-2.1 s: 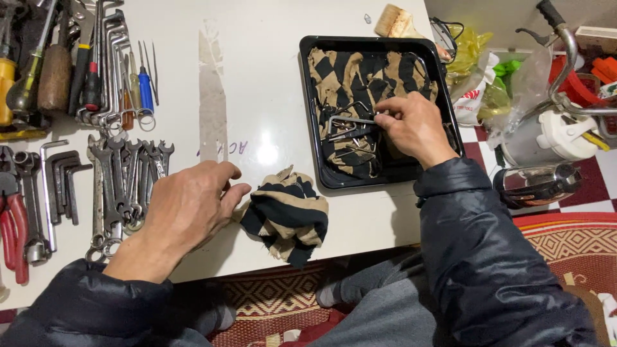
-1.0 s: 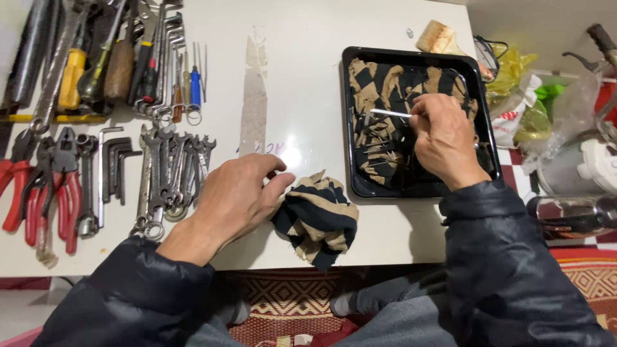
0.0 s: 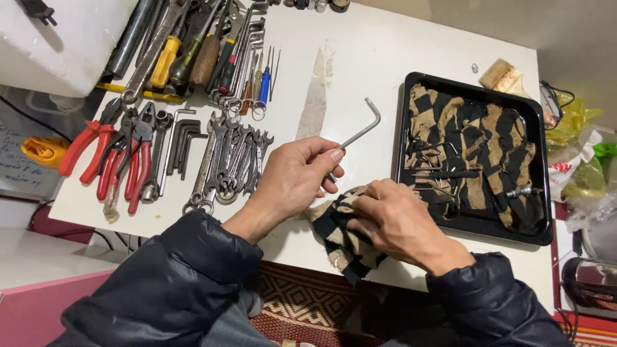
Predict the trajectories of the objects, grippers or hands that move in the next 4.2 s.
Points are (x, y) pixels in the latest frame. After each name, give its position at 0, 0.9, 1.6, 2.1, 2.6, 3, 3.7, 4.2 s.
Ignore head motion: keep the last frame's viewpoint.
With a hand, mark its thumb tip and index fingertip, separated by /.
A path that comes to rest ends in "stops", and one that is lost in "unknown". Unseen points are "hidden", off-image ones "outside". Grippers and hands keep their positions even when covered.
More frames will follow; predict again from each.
silver double-bent hex key: (353, 139) (377, 155) (382, 153) (384, 157) (393, 151) (377, 161) (391, 155) (373, 155)
black and tan checkered rag: (349, 229) (379, 178) (375, 172) (382, 178) (376, 184) (382, 184) (369, 198) (387, 184)
left hand: (338, 152)/(343, 151) (365, 167)/(372, 169) (364, 170)/(370, 163) (367, 176)/(371, 176) (368, 168)/(372, 172) (365, 175)/(368, 169) (367, 175)/(365, 180) (360, 169)/(362, 162)
right hand: (349, 223)/(359, 212) (422, 147)/(414, 141) (385, 173)/(384, 165) (403, 144)/(411, 134) (386, 152)/(370, 144) (407, 143)/(382, 137) (381, 160)/(367, 145) (414, 140)/(405, 143)

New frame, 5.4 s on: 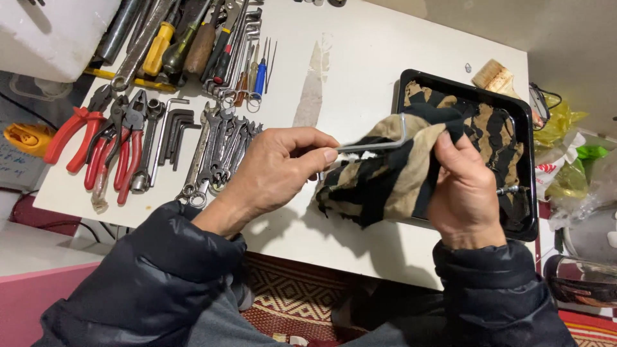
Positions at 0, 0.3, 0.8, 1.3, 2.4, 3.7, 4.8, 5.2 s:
silver double-bent hex key: (359, 147) (348, 162) (365, 177) (342, 155) (365, 137) (375, 157) (355, 156) (357, 160)
black and tan checkered rag: (388, 172) (375, 189) (380, 204) (351, 199) (376, 188) (368, 199) (369, 203) (368, 189)
left hand: (333, 153)/(342, 156) (331, 157)/(337, 157) (367, 193)/(358, 197) (336, 133)/(336, 130) (350, 154)/(363, 157) (359, 176)/(364, 175) (337, 163)/(337, 166) (342, 166)/(338, 178)
right hand: (440, 138)/(429, 117) (404, 172)/(408, 153) (378, 174)/(377, 174) (377, 179)/(362, 173) (393, 147)/(391, 136) (374, 153)/(370, 151) (384, 145)/(376, 154) (391, 148)/(387, 146)

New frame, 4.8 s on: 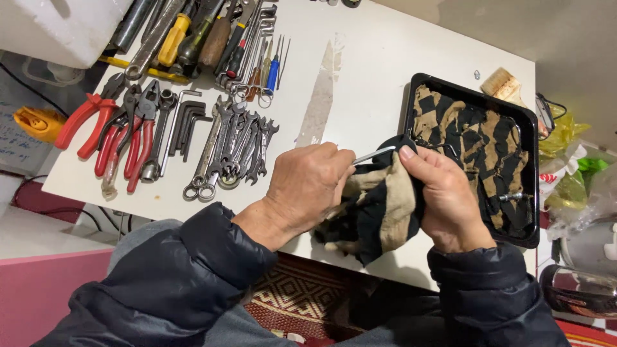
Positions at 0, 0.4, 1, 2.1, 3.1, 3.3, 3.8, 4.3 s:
silver double-bent hex key: (366, 157) (368, 161) (368, 162) (368, 177) (373, 188) (375, 192) (370, 199) (368, 180)
black and tan checkered rag: (378, 204) (377, 191) (384, 204) (380, 208) (376, 201) (372, 198) (381, 203) (379, 197)
left hand: (349, 163)/(348, 167) (355, 167)/(349, 178) (354, 169)/(345, 177) (353, 189)/(354, 184) (374, 205)/(377, 212) (376, 205)/(380, 211) (365, 206)/(370, 214) (358, 183)/(364, 190)
right hand: (396, 147)/(387, 157) (403, 152)/(398, 149) (412, 163)/(394, 155) (393, 167)/(405, 178) (393, 162)/(397, 171) (391, 156)/(403, 179) (396, 166)/(390, 176) (424, 150)/(412, 158)

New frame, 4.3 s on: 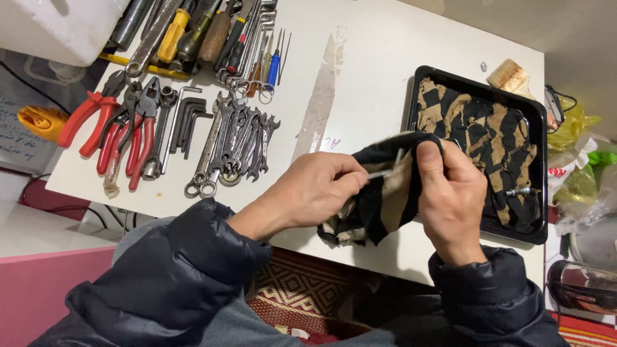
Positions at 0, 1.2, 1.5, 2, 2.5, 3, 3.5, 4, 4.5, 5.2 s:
silver double-bent hex key: (372, 175) (376, 177) (377, 167) (383, 172) (383, 156) (392, 161) (391, 156) (392, 157) (390, 152) (390, 151)
black and tan checkered rag: (384, 193) (387, 197) (388, 191) (386, 194) (388, 188) (383, 191) (382, 184) (391, 181) (385, 187) (378, 196)
left hand: (361, 178)/(367, 186) (368, 176)/(381, 177) (368, 166)/(381, 165) (372, 173)/(388, 173) (374, 159)/(388, 158) (379, 166)/(388, 165) (376, 161)/(381, 168) (372, 165)/(371, 177) (374, 158)/(372, 169) (385, 168)/(376, 147)
right hand: (430, 144)/(418, 152) (408, 153)/(406, 162) (423, 139)/(411, 143) (424, 144)/(409, 148) (426, 143)/(407, 143) (412, 151)/(401, 143) (404, 149)/(399, 146) (424, 142)/(419, 141) (406, 143)/(403, 149) (386, 151)/(389, 151)

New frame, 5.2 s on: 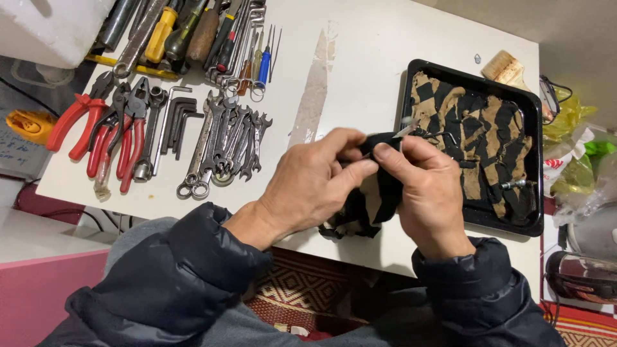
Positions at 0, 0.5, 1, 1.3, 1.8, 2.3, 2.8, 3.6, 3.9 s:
silver double-bent hex key: (379, 147) (368, 156) (345, 121) (366, 139) (370, 140) (377, 159) (372, 156) (378, 158) (378, 157)
black and tan checkered rag: (368, 193) (366, 190) (376, 179) (367, 179) (374, 170) (378, 178) (372, 187) (379, 188) (373, 189)
left hand: (373, 164)/(365, 143) (369, 161)/(377, 144) (328, 104)/(337, 112) (348, 132)/(356, 131) (356, 146)/(358, 167) (371, 173)/(367, 171) (356, 163)/(368, 165) (361, 166)/(374, 165) (367, 166)/(380, 175)
right hand: (375, 147)/(379, 147) (373, 157)/(370, 149) (420, 135)/(408, 134) (412, 139)/(394, 128) (413, 139)/(394, 123) (402, 145)/(401, 146) (411, 150)/(406, 141) (413, 151)/(404, 142) (395, 161)/(389, 148)

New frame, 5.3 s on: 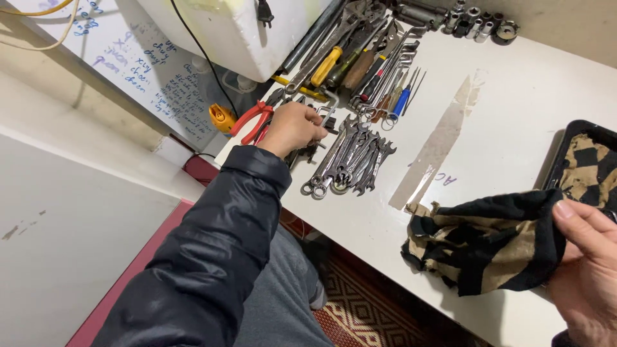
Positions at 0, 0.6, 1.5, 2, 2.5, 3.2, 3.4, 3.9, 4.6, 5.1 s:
silver double-bent hex key: (326, 117) (310, 126) (309, 129) (309, 126) (310, 124) (311, 127) (310, 127) (318, 130) (332, 134) (332, 134)
black and tan checkered rag: (487, 241) (485, 242) (483, 245) (483, 244) (462, 248) (457, 249) (457, 249) (455, 247) (468, 241) (468, 241)
left hand: (326, 133)/(320, 129) (313, 140)/(305, 138) (304, 138)/(294, 134) (295, 136)/(294, 131) (308, 129)/(295, 125) (317, 144)/(301, 132) (312, 146)/(300, 133) (306, 142)/(298, 132) (420, 166)/(404, 153) (450, 191)/(436, 177)
right hand: (559, 207)/(552, 205) (552, 208)/(541, 204) (547, 211)/(535, 207) (550, 209)/(538, 207) (505, 222)/(501, 216) (486, 232)/(484, 227) (488, 234)/(486, 229) (479, 242)/(478, 218) (577, 221)/(575, 215) (595, 238)/(587, 226)

